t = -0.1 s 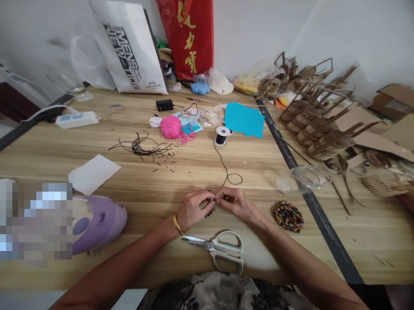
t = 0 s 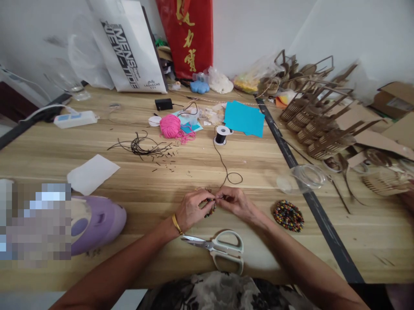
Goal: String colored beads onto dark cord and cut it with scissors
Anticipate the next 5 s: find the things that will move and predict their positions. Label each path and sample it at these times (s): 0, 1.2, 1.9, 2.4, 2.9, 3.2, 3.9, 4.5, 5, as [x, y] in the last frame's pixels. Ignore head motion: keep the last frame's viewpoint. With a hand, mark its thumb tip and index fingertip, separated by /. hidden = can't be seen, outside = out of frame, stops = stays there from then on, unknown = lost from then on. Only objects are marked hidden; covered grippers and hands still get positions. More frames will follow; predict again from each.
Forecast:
left hand: [214, 201]/[216, 202] [216, 202]/[214, 206] [213, 207]/[214, 208] [215, 206]/[215, 207] [218, 205]/[216, 206] [215, 205]/[214, 207] [211, 206]/[210, 212] [211, 204]/[213, 209] [213, 205]/[213, 209]

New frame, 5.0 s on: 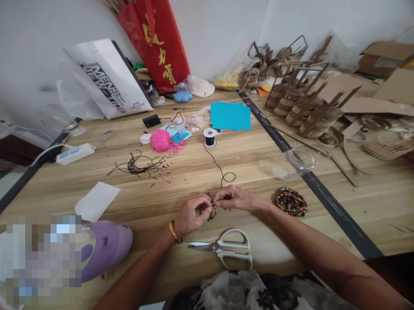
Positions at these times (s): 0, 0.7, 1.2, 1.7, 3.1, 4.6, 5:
right hand: [216, 206]/[216, 209] [214, 206]/[216, 210] [217, 205]/[215, 204] [218, 209]/[218, 214] [215, 205]/[218, 208] [215, 213]/[221, 220] [215, 213]/[220, 220]

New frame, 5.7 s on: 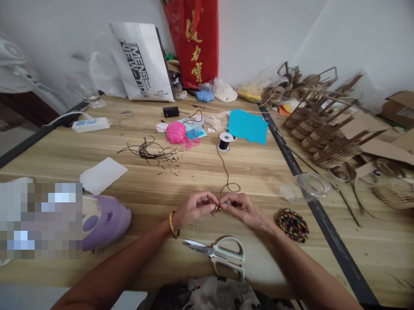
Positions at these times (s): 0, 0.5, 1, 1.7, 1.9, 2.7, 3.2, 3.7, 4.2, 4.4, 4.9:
left hand: [217, 207]/[218, 206] [219, 212]/[218, 210] [218, 213]/[215, 213] [218, 221]/[219, 223] [220, 221]/[218, 220] [216, 201]/[212, 203] stops
right hand: [220, 207]/[221, 211] [220, 207]/[223, 213] [222, 210]/[228, 215] [219, 213]/[224, 223] [222, 209]/[225, 219] [218, 213]/[219, 206] stops

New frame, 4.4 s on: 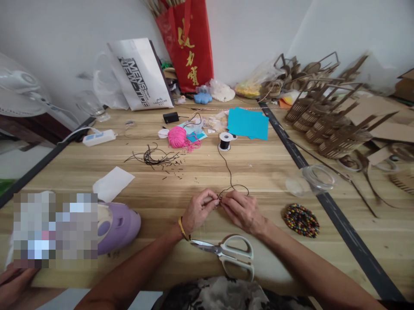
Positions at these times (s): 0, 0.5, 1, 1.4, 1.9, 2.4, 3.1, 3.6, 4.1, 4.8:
dark cord: [232, 184] [231, 185] [230, 185] [229, 184] [225, 180] [223, 181] [227, 179] [228, 180] [226, 177] [225, 176]

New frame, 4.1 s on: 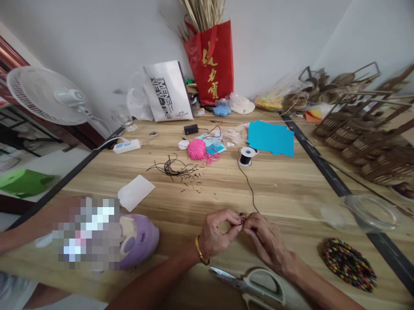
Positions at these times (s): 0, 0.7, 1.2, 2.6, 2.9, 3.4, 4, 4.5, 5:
dark cord: [253, 200] [252, 198] [252, 199] [255, 198] [256, 198] [257, 201] [247, 187] stops
left hand: [242, 227]/[240, 230] [243, 226]/[240, 227] [242, 227]/[239, 229] [241, 224]/[234, 223] [242, 225]/[236, 222] [240, 222]/[236, 218] [235, 212]/[232, 212] [239, 217]/[234, 216] [239, 220]/[233, 219]
right hand: [249, 231]/[244, 235] [248, 228]/[243, 228] [248, 231]/[243, 232] [252, 219]/[244, 216] [245, 215]/[237, 200] [263, 200]/[259, 196] [254, 211]/[252, 203] [244, 220]/[240, 218] [242, 222]/[236, 222]

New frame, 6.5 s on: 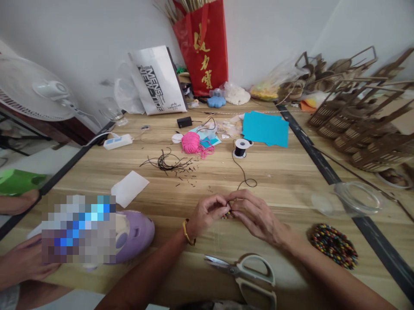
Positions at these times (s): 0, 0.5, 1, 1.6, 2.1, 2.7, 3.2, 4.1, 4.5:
left hand: [231, 210]/[228, 212] [231, 213]/[230, 210] [230, 208]/[225, 209] [228, 204]/[222, 207] [228, 204]/[223, 210] [232, 207]/[225, 209] [235, 210]/[226, 210] [235, 209]/[227, 198] [237, 213]/[231, 199]
right hand: [236, 214]/[230, 213] [235, 211]/[234, 213] [233, 213]/[231, 209] [232, 212]/[229, 214] [231, 215]/[228, 218] [233, 213]/[227, 198] [229, 226]/[226, 206] [231, 223]/[227, 213] [230, 224]/[232, 219]

